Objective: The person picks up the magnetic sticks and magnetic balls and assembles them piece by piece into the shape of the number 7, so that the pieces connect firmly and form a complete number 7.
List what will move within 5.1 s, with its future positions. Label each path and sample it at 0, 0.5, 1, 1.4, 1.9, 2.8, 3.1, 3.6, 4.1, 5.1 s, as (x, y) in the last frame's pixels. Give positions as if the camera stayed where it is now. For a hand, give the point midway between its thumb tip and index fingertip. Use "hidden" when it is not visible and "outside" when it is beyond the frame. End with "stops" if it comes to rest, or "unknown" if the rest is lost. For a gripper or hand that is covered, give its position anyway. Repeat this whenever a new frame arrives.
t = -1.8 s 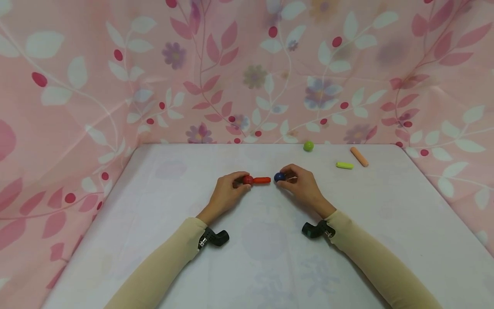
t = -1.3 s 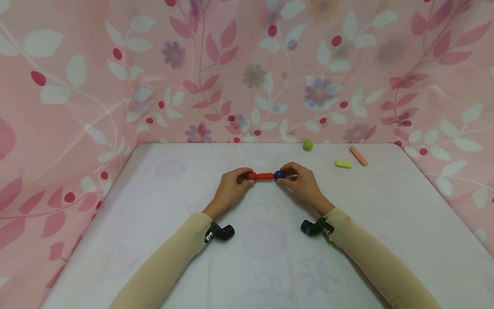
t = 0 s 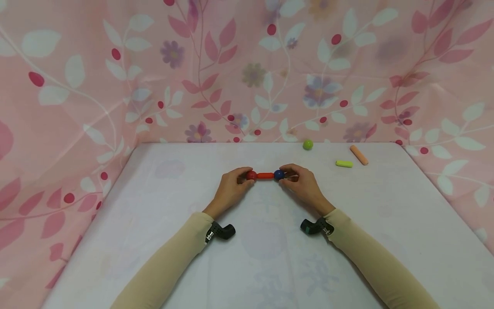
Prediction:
right hand: (279, 176) (291, 167) (313, 156) (333, 148) (352, 146) (359, 150) (360, 154) (357, 154) stops

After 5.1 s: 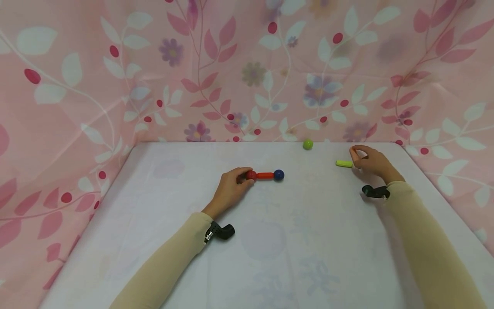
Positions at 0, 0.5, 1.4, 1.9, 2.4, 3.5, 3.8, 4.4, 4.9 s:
long peach magnetic stick: (354, 155) (355, 156) (355, 156) (351, 153) (347, 151) (343, 153) (341, 153) (336, 157) (330, 159)
right hand: (353, 154) (354, 157) (354, 156) (349, 153) (344, 151) (342, 152) (340, 153) (335, 157) (329, 159)

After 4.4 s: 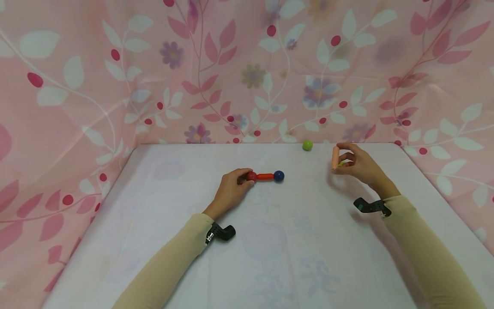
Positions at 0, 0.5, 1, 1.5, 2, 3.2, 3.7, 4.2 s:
long peach magnetic stick: (335, 158) (329, 160) (325, 163) (320, 168) (312, 175) (294, 187) (289, 190) (286, 194)
right hand: (334, 157) (328, 160) (323, 163) (318, 168) (310, 174) (293, 187) (288, 190) (284, 195)

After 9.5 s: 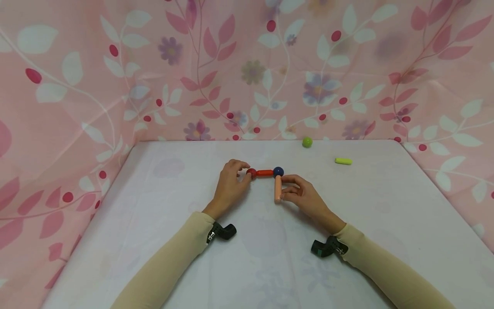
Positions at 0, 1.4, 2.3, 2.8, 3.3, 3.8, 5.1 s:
left hand: (249, 172) (273, 181) stops
right hand: (278, 188) (284, 187) (324, 171) (336, 167) (346, 162) (346, 162) (338, 166)

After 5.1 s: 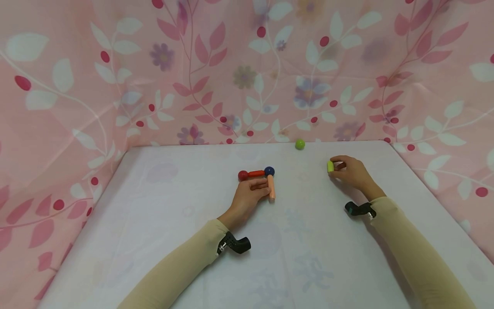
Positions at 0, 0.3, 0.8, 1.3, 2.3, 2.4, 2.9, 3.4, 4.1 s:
short yellow-green magnetic stick: (330, 167) (329, 167) (319, 171) (306, 177) (289, 193) (287, 195) (280, 199) (275, 205) (274, 206)
right hand: (330, 168) (328, 168) (318, 172) (305, 179) (287, 196) (285, 197) (279, 202) (274, 207) (273, 209)

